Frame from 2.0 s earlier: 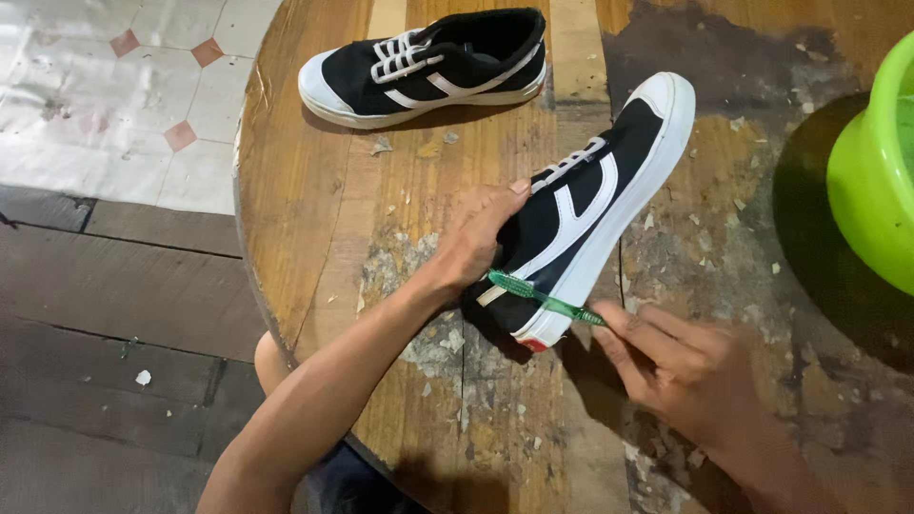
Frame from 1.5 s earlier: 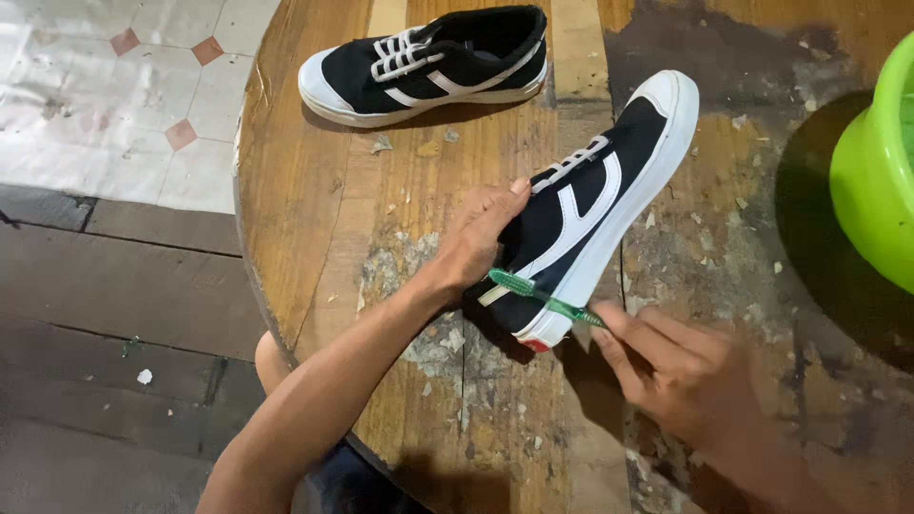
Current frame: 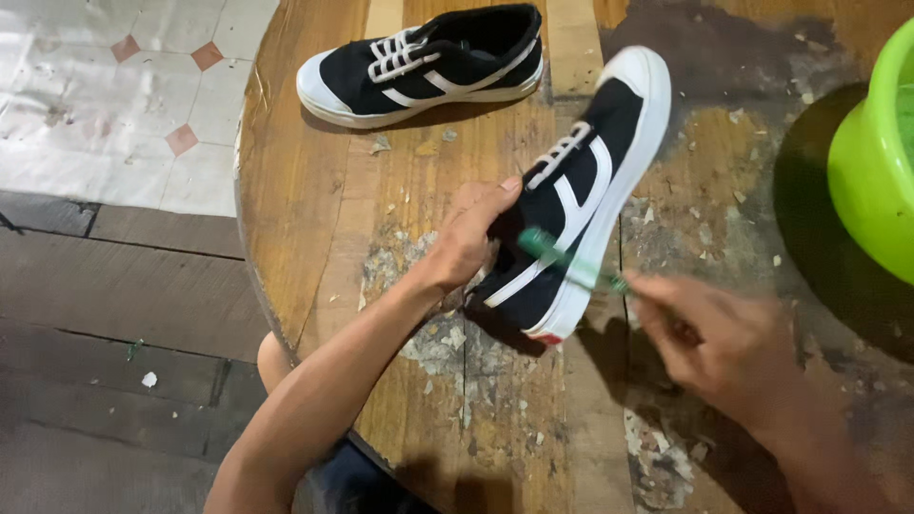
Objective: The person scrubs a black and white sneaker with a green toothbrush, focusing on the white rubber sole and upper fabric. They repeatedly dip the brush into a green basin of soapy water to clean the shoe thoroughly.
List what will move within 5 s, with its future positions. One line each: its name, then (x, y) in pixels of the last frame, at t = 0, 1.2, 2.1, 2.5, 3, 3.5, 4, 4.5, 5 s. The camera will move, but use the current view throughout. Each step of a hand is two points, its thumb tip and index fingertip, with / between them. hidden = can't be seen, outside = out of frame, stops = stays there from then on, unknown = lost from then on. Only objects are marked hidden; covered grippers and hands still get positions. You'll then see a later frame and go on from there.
black and white sneaker: (574, 204) (594, 233) (590, 237) (590, 234) (591, 236) (589, 231) (584, 234) (570, 230) (572, 222)
green toothbrush: (586, 271) (627, 269) (709, 208) (715, 203) (710, 205) (691, 228) (695, 239) (716, 227) (731, 229)
left hand: (516, 183)/(501, 229) (536, 202)/(526, 250) (547, 226)/(544, 247) (549, 225)/(535, 250) (547, 226)/(541, 245) (547, 224)/(540, 247) (541, 230)/(528, 253) (534, 234)/(487, 250) (538, 232)/(506, 251)
right hand: (640, 308)/(631, 292) (655, 304)/(654, 285) (744, 241)/(740, 218) (737, 239)/(738, 216) (742, 240)/(739, 215) (723, 264)/(717, 235) (724, 265)/(719, 241) (774, 277)/(758, 252) (801, 250)/(768, 242)

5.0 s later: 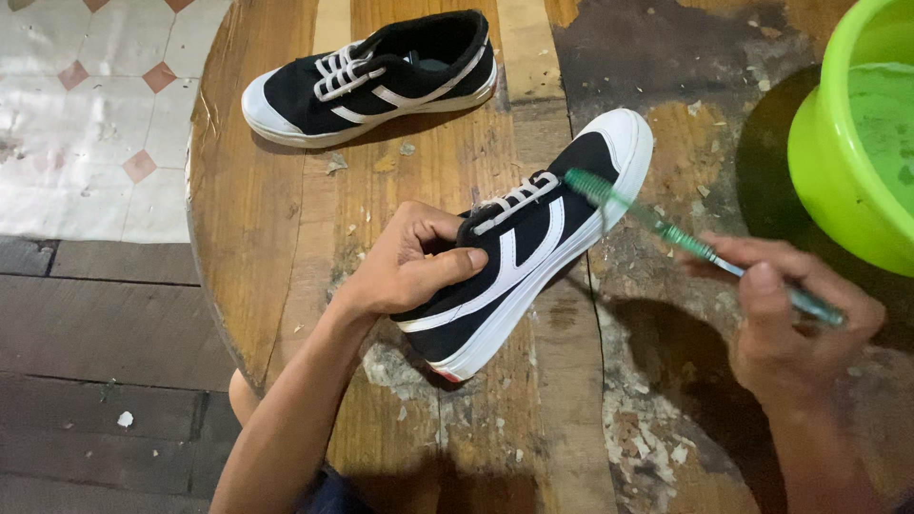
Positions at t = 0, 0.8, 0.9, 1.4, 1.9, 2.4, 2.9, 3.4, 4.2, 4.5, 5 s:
black and white sneaker: (523, 246) (522, 241) (523, 246) (530, 243) (543, 231) (539, 233) (538, 232) (539, 236) (536, 233) stops
green toothbrush: (685, 240) (686, 251) (671, 289) (645, 296) (635, 288) (630, 287) (626, 279) (637, 251) (638, 251) (613, 262) (602, 255)
left hand: (487, 259)/(459, 280) (483, 254)/(449, 272) (483, 254)/(439, 272) (482, 234)/(438, 265) (479, 217)/(466, 254) (475, 218)/(475, 250) (471, 212)/(452, 255) (474, 217)/(454, 256) (472, 216)/(451, 251) (465, 214)/(473, 211) (471, 212)/(448, 237)
right hand: (753, 261)/(723, 250) (736, 269)/(713, 257) (725, 298)/(698, 300) (687, 314)/(667, 314) (684, 324)/(663, 302) (682, 317)/(658, 299) (670, 316)/(655, 296) (689, 281)/(673, 259) (682, 278)/(666, 264) (658, 289)/(648, 294) (642, 279)/(633, 291)

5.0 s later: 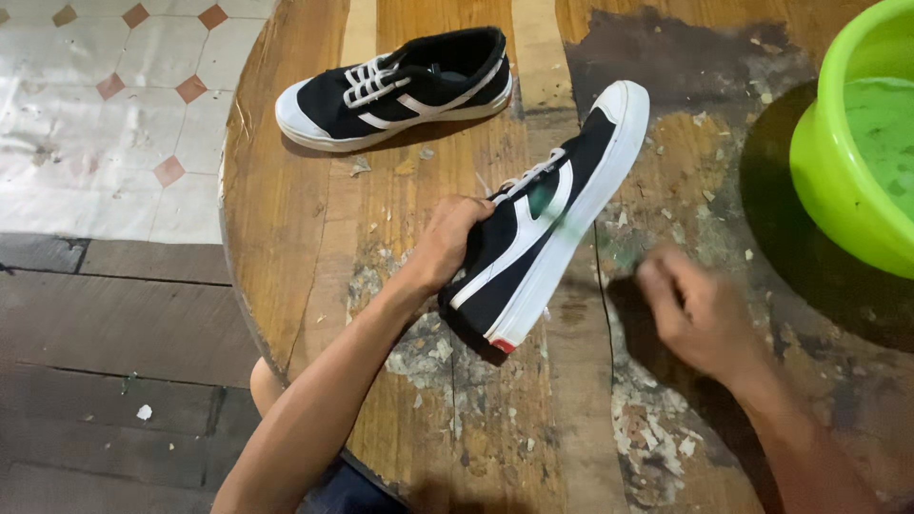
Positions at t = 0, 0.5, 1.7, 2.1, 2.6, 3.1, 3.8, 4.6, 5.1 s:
green toothbrush: (611, 247) (575, 269) (604, 249) (565, 287) (564, 285) (581, 276) (574, 282) (572, 290) (584, 276)
left hand: (489, 204)/(467, 227) (491, 207)/(464, 226) (490, 207)/(463, 224) (489, 209)/(461, 226) (490, 207)/(463, 224) (490, 202)/(462, 226) (483, 214)/(487, 229) (486, 205)/(473, 227) (490, 203)/(462, 226)
right hand: (649, 269)/(641, 283) (621, 298)/(621, 316) (642, 277)/(640, 301) (620, 313)/(616, 334) (627, 318)/(619, 328) (634, 311)/(622, 320) (624, 308)/(611, 317) (628, 313)/(636, 337) (637, 301)/(643, 332)

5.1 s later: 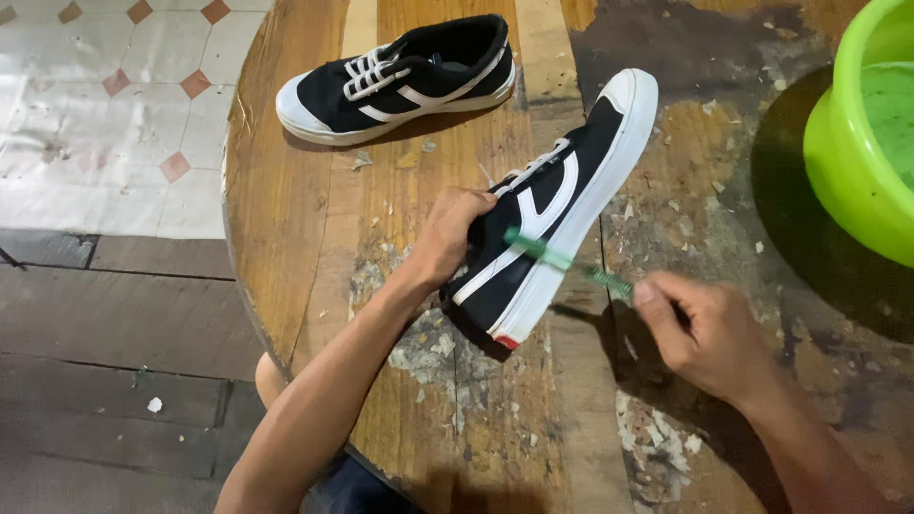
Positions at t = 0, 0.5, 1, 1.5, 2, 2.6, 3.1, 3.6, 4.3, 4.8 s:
black and white sneaker: (550, 213) (548, 215) (545, 216) (554, 215) (524, 223) (522, 224) stops
green toothbrush: (588, 271) (610, 250) (621, 219) (629, 209) (664, 232) (637, 228) (643, 217) (661, 209) (628, 242) (648, 221)
left hand: (492, 197)/(463, 221) (490, 202)/(467, 225) (486, 199)/(466, 220) (523, 207)/(513, 238) (496, 237)/(475, 250) (499, 242)/(462, 254) (494, 241)/(471, 253) stops
right hand: (642, 297)/(649, 327) (655, 275)/(686, 316) (666, 254)/(676, 293) (679, 235)/(675, 266) (716, 263)/(721, 259) (676, 267)/(660, 236) (683, 250)/(669, 216) (695, 244)/(684, 214) (664, 279)/(650, 246) (684, 261)/(676, 225)

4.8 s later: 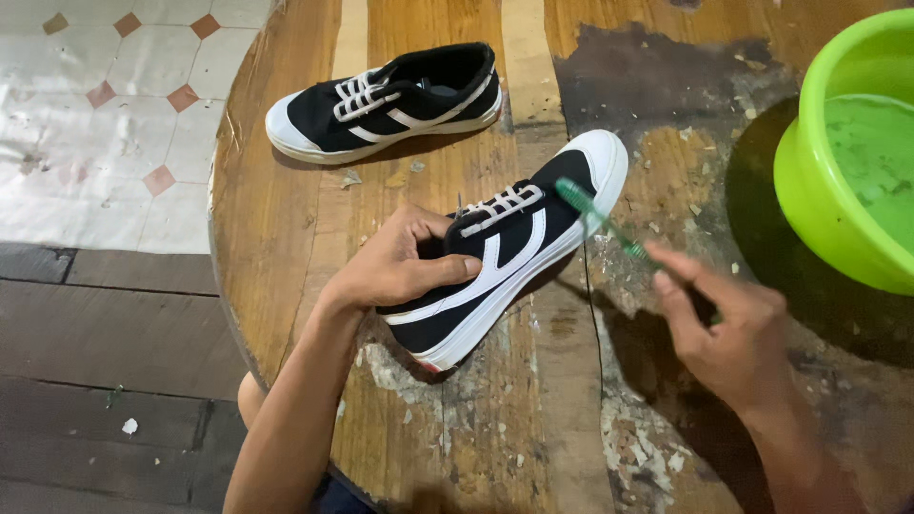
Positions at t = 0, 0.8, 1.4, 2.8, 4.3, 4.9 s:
green toothbrush: (628, 246) (632, 243) (613, 262) (596, 267) (615, 242) (618, 241)
right hand: (663, 285)/(655, 250) (661, 278)/(653, 244) (650, 301)/(636, 266) (635, 306)/(620, 277) (649, 281)/(635, 255) (644, 293)/(633, 259)

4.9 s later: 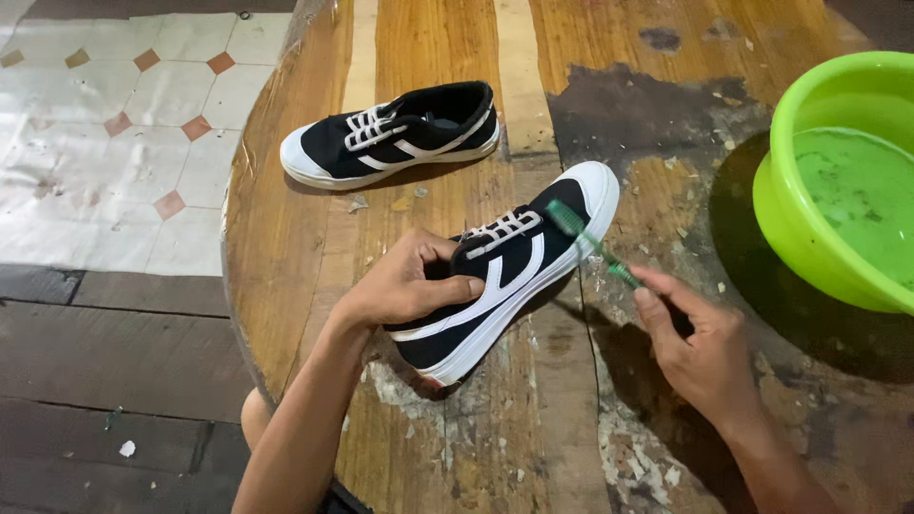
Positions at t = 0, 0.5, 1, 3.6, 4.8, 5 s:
black and white sneaker: (504, 274) (505, 275) (558, 264) (513, 276) (593, 249) (615, 252)
green toothbrush: (610, 261) (605, 286) (807, 264) (791, 288) (704, 266) (705, 262)
left hand: (485, 287)/(460, 300) (482, 282)/(459, 296) (529, 274)/(534, 275) (498, 332)/(491, 321) (541, 246)/(563, 236) (550, 270)/(577, 255)
right hand: (635, 309)/(624, 278) (641, 324)/(626, 296) (857, 302)/(865, 284) (791, 326)/(776, 298) (738, 290)/(723, 269) (741, 289)/(728, 264)

